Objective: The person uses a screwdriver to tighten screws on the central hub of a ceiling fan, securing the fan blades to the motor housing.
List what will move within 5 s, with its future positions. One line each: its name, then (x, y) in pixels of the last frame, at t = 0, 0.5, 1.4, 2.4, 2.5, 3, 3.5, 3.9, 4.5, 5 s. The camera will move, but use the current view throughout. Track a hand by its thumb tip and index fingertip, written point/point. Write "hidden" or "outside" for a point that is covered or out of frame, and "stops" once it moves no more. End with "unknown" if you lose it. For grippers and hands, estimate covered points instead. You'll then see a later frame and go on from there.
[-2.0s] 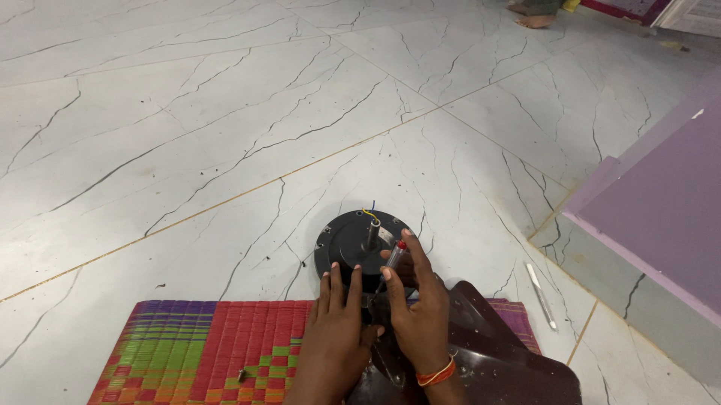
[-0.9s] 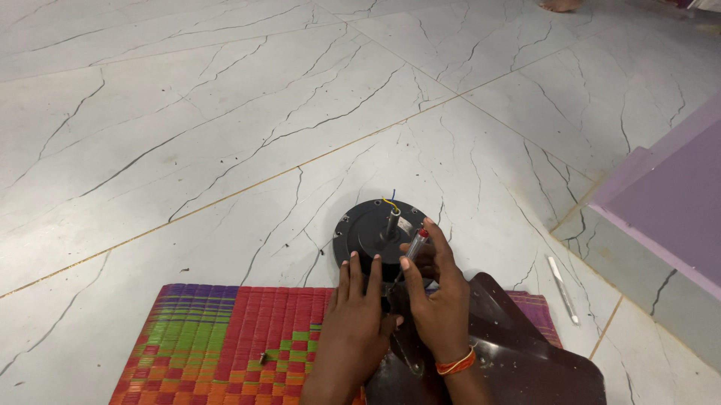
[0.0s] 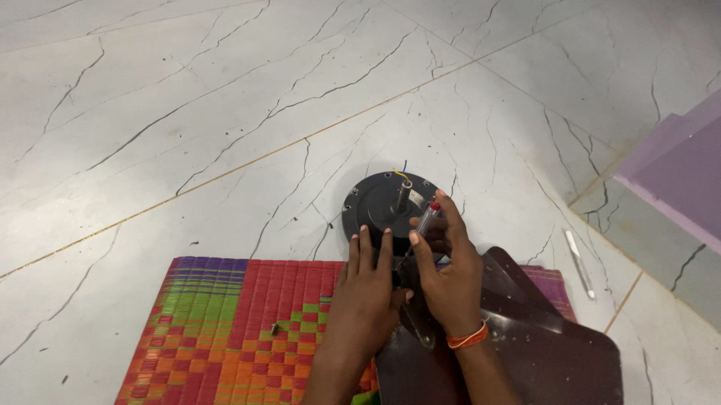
dark brown fan blade: (417, 354) (424, 375) (422, 372) stops
right hand: (412, 236)/(442, 190) (410, 232)/(438, 187) (411, 231)/(439, 185) (410, 229)/(439, 184) (409, 228)/(437, 183) (414, 228)/(437, 185) (417, 228)/(431, 184) (413, 232)/(418, 192) (409, 231)/(437, 195) (420, 225)/(441, 191)

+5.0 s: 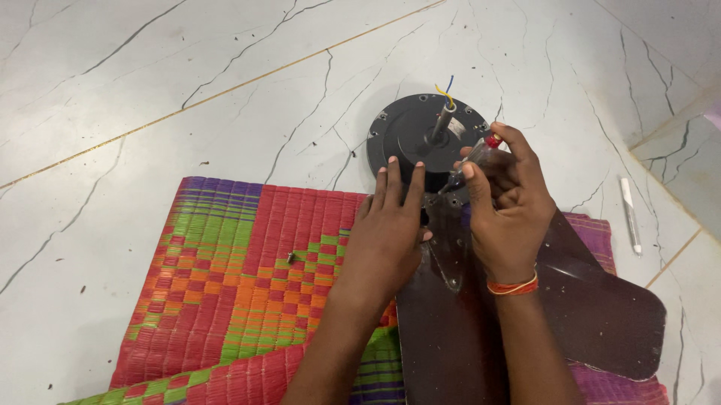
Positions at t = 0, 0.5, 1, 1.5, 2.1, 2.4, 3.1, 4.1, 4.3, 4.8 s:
clear screwdriver with red cap: (472, 161) (469, 163) (446, 151) (448, 165) (455, 159) (454, 159) (461, 149) (436, 166) (436, 162) (442, 157)
left hand: (430, 232)/(418, 163) (428, 229)/(419, 163) (435, 182)/(440, 121) (436, 184)/(459, 133) (441, 186)/(461, 137) (440, 191)/(459, 140) (407, 180)/(419, 149) (440, 153)/(445, 123) (447, 157)/(449, 127) (455, 164)/(448, 133)
right hand: (465, 165)/(497, 125) (469, 165)/(491, 124) (443, 174)/(456, 146) (437, 179)/(449, 159) (447, 175)/(449, 159) (451, 174)/(451, 151) (459, 166)/(442, 158) (524, 145)/(517, 146) (494, 155)/(501, 148) (478, 165)/(494, 153)

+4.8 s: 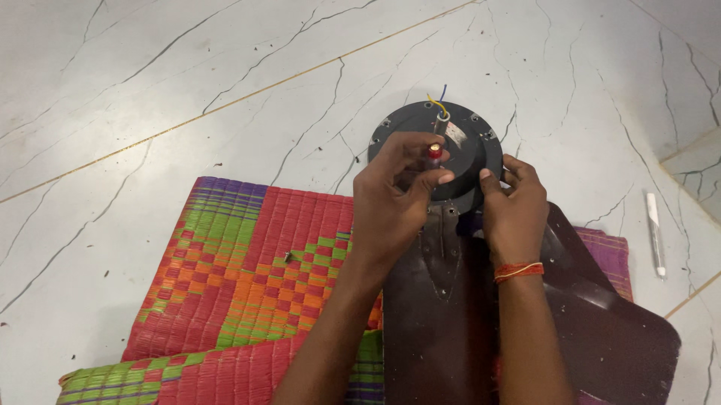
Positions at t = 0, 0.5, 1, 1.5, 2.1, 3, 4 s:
clear screwdriver with red cap: (433, 164) (429, 166) (428, 167) (435, 169) (437, 176) (435, 179) (436, 184)
left hand: (446, 171)/(437, 141) (455, 172)/(428, 154) (465, 174)/(428, 139) (444, 166)/(459, 135) (448, 174)/(455, 153) (454, 173)/(462, 136) (436, 172)/(456, 155)

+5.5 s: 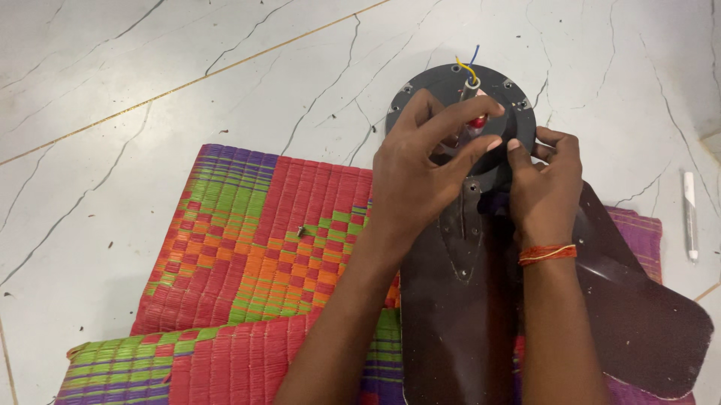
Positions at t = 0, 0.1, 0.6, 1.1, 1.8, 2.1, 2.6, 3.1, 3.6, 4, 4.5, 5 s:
clear screwdriver with red cap: (464, 142) (463, 142) (465, 133) (491, 132) (494, 147) (495, 147) (505, 148) (502, 148) (498, 148) stops
left hand: (500, 141)/(496, 106) (497, 139)/(494, 102) (501, 140)/(498, 94) (502, 159)/(501, 81) (447, 180)/(449, 104) (446, 194)/(459, 106) (449, 207)/(459, 108) (443, 210)/(461, 110) stops
right hand: (513, 144)/(537, 134) (513, 144)/(538, 134) (514, 143)/(539, 136) (527, 117)/(524, 97) (501, 121)/(523, 106) (504, 123)/(526, 105) (518, 122)/(544, 106) (517, 124)/(535, 106) (515, 123)/(524, 103) (520, 120)/(521, 96) (507, 119)/(521, 98) (505, 124)/(514, 106)

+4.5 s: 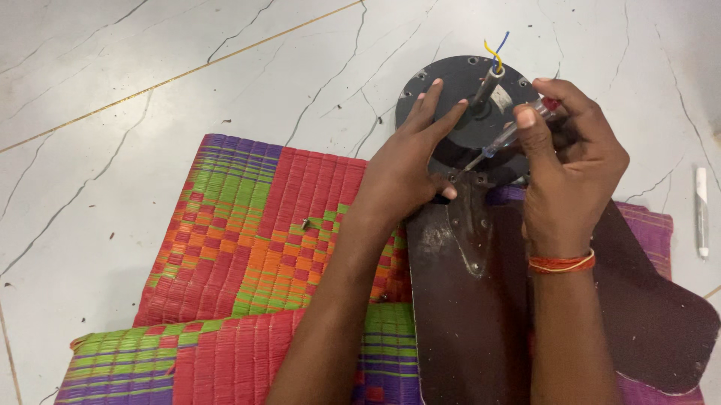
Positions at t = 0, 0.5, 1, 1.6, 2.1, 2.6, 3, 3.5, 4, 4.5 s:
clear screwdriver with red cap: (509, 134) (507, 136) (505, 136) (544, 144) (535, 159) (525, 138) (518, 136) (514, 132) (521, 136) (523, 132)
dark brown fan blade: (471, 294) (471, 294) (472, 295) (471, 296) (447, 294) (456, 290) (460, 291) (462, 282) (464, 280) (461, 276)
left hand: (452, 200)/(468, 98) (449, 203)/(469, 99) (451, 202)/(471, 101) (465, 201)/(471, 99) (466, 216)/(463, 100) (469, 215)/(467, 99) stops
right hand: (520, 108)/(535, 86) (518, 114)/(528, 95) (518, 116)/(524, 98) (585, 127)/(609, 105) (571, 153)/(613, 126) (545, 116)/(572, 100) (529, 119)/(557, 101) (528, 120)/(540, 85) (528, 121)/(564, 86) (525, 120)/(556, 86)

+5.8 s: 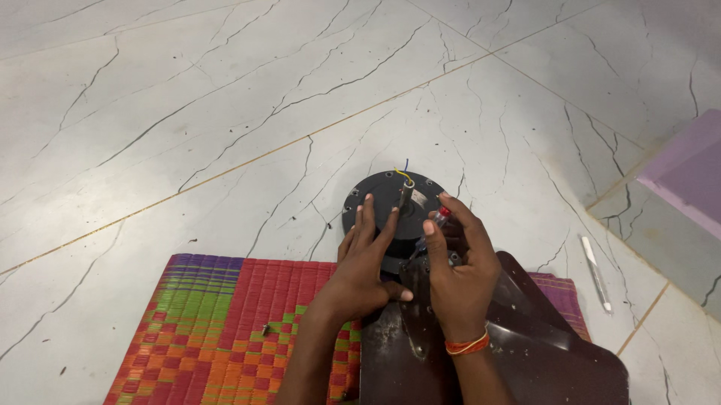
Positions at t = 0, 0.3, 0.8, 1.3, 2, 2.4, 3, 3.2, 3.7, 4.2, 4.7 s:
right hand: (427, 227)/(444, 199) (428, 226)/(445, 198) (429, 225)/(446, 197) (427, 224)/(446, 196) (428, 225)/(446, 196) (420, 227)/(441, 194) (419, 224)/(430, 191) (420, 221)/(434, 186) (420, 220)/(435, 187) (427, 219)/(435, 184) (408, 229)/(429, 184)

